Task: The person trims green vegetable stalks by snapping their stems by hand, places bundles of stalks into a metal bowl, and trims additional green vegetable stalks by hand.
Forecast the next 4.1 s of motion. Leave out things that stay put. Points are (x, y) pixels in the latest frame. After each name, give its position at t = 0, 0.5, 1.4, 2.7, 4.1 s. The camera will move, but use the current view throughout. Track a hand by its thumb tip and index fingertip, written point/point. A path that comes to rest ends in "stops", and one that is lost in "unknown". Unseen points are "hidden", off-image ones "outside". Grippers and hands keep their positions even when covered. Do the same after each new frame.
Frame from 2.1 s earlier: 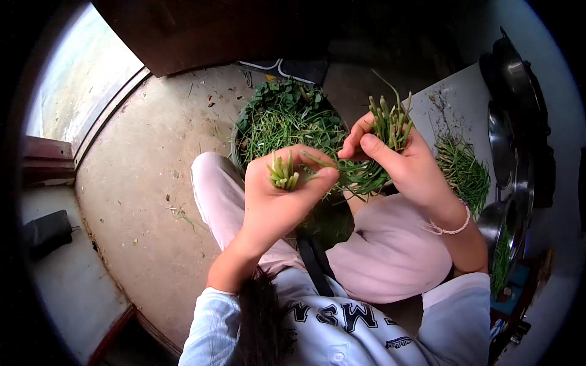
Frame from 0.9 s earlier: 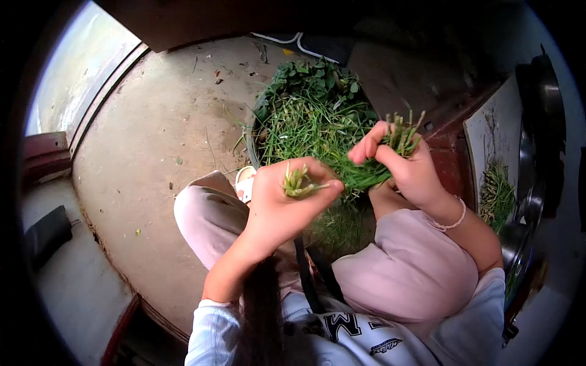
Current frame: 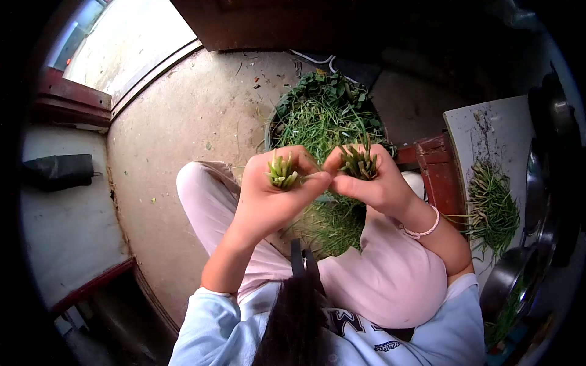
bunch of green chive stalks with pale ends: (282, 174) (298, 184) (253, 305) (271, 289) (274, 261)
bunch of green chive stalks with brownish ends: (359, 165) (390, 185) (333, 318) (381, 315) (365, 288)
left hand: (324, 177)/(309, 184) (345, 186)/(339, 190) (284, 304)/(276, 305) (320, 296)/(317, 297) (311, 272)/(331, 242)
right hand: (335, 179)/(333, 177) (355, 201)/(357, 196) (295, 319)/(303, 313) (334, 305)/(339, 301) (334, 283)/(327, 292)

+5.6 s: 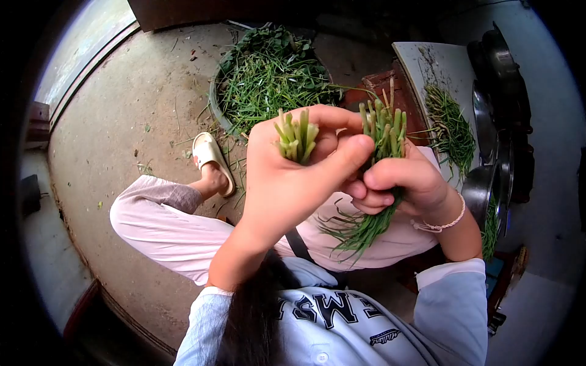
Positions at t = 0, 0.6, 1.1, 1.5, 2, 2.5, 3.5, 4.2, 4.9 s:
bunch of green chive stalks with pale ends: (297, 140) (215, 140) (157, 147) (225, 143) (247, 160) (253, 161) (272, 170) (248, 141) (207, 133)
bunch of green chive stalks with brownish ends: (385, 148) (386, 128) (389, 113) (379, 106) (368, 125) (409, 83) (371, 120) (398, 80) (367, 99)
left hand: (361, 140)/(360, 129) (253, 97)/(259, 90) (186, 112)/(191, 104) (279, 129)/(285, 125) (310, 148)/(302, 141) (306, 154)/(305, 152) (313, 155)/(315, 165) (287, 131)/(306, 147) (221, 106)/(252, 91)
right hand: (372, 169)/(350, 166) (382, 98)/(351, 108) (394, 78)/(369, 80) (344, 113)/(330, 118) (321, 141)/(324, 141) (374, 79)/(365, 73) (325, 143)/(323, 136) (364, 75)/(362, 83) (350, 105)/(333, 110)

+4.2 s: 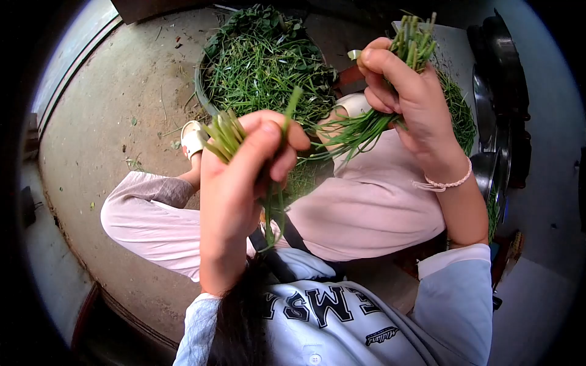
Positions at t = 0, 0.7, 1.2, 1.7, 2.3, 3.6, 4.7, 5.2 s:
bunch of green chive stalks with pale ends: (228, 138) (180, 131) (260, 104) (214, 99) (218, 118) (247, 131) (207, 136) (196, 130)
bunch of green chive stalks with brownish ends: (409, 60) (373, 82) (352, 105) (356, 87) (378, 66) (369, 80) (400, 73) (404, 88)
left hand: (275, 123)/(300, 140) (194, 96)/(231, 75) (321, 98)/(318, 86) (262, 76)/(274, 73) (288, 105)/(282, 105) (300, 116)/(301, 125) (151, 105)/(168, 107) (113, 124)/(137, 130)
right hand: (368, 53)/(366, 63) (352, 88)/(332, 95) (329, 145)/(312, 128) (330, 91)/(296, 102) (327, 83)/(323, 86) (315, 106)/(316, 102) (388, 27)/(385, 51) (413, 32)/(411, 45)

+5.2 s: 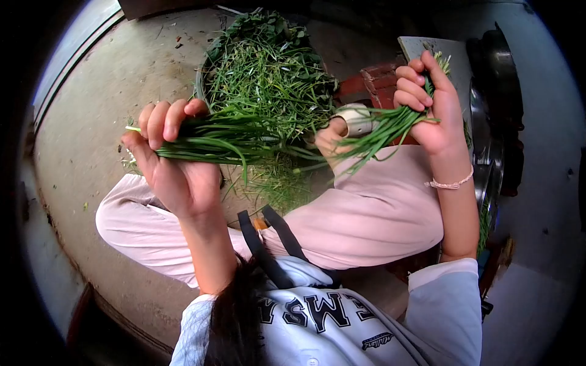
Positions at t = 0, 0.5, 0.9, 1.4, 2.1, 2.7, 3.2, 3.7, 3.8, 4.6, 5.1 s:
bunch of green chive stalks with pale ends: (209, 143) (222, 148) (245, 158) (250, 170) (278, 136) (229, 133) (221, 137) (231, 151) (233, 151) (258, 147) (210, 104)
bunch of green chive stalks with brownish ends: (412, 110) (398, 105) (371, 116) (356, 134) (345, 125) (355, 119) (365, 126) (361, 117) (355, 117) (349, 113) (362, 110)
left hand: (119, 132)/(145, 140) (129, 126)/(148, 149) (137, 144)/(172, 157) (314, 139)/(307, 131) (321, 142)/(316, 137) (282, 121)/(276, 118) (281, 124)/(281, 119) (293, 138)/(289, 123) (298, 141)/(291, 129) (293, 123)/(280, 127) (245, 76)/(237, 70)
right hand: (426, 55)/(422, 69) (390, 80)/(372, 72) (375, 131)/(322, 93) (356, 152)/(302, 117) (326, 146)/(311, 143) (343, 81)/(311, 82) (307, 155)/(307, 142) (309, 149)/(311, 142) (308, 149)/(313, 145) (306, 127)/(314, 125) (322, 126)/(323, 129)

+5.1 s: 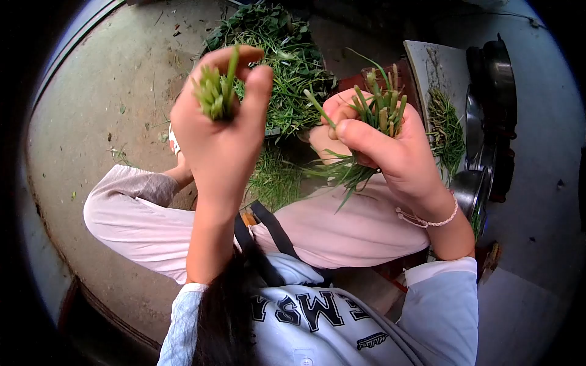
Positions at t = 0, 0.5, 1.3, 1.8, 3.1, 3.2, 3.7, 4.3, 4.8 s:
bunch of green chive stalks with pale ends: (216, 93) (247, 143) (202, 109) (260, 124) (218, 132) (202, 130) (197, 136) (226, 146) (187, 103)
bunch of green chive stalks with brownish ends: (379, 113) (377, 127) (382, 126) (373, 121) (367, 115) (373, 114) (400, 90) (353, 119) (363, 125)
left hand: (257, 65)/(249, 58) (315, 129)/(305, 132) (245, 87)/(247, 95) (321, 127)/(326, 91) (274, 110)/(276, 96) (252, 104)/(260, 89) (250, 109)/(256, 97) (286, 126)/(284, 123) (221, 76)/(217, 70)
right hand: (338, 126)/(337, 130) (328, 142)/(332, 142) (340, 137)/(336, 151) (328, 136)/(319, 130) (344, 104)/(322, 117) (360, 85)/(340, 102) (360, 83)/(350, 96) (297, 141)/(309, 138) (313, 143)/(315, 154)

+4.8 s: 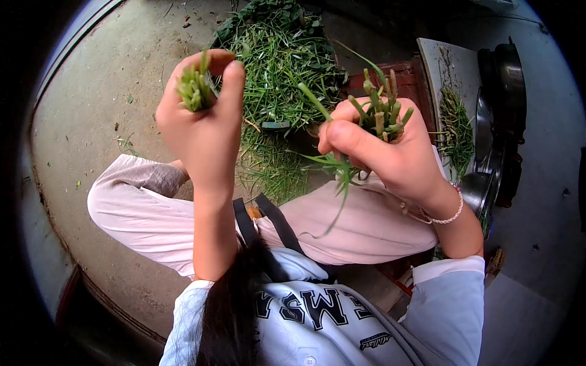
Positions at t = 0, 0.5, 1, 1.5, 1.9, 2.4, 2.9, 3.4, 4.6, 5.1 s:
bunch of green chive stalks with pale ends: (196, 89) (250, 128) (261, 132) (250, 105) (276, 112) (182, 121) (249, 127) (203, 109) (192, 98) (242, 149)
bunch of green chive stalks with brownish ends: (380, 116) (374, 126) (382, 122) (384, 113) (359, 114) (371, 111) (357, 105) (394, 98) (364, 114) (366, 119)
left hand: (233, 62)/(228, 56) (318, 115)/(312, 115) (312, 107)/(307, 113) (311, 101)/(312, 69) (310, 98)/(337, 88) (204, 82)/(230, 66) (315, 104)/(315, 94) (233, 84)/(258, 75) (230, 68)/(226, 60) (309, 134)/(301, 120)
right hand: (327, 133)/(329, 145) (330, 135)/(332, 146) (338, 131)/(342, 159) (334, 126)/(333, 134) (315, 141)/(309, 113) (366, 141)/(329, 120) (329, 124)/(313, 132) (392, 55)/(380, 67) (314, 139)/(322, 151) (318, 131)/(321, 139)

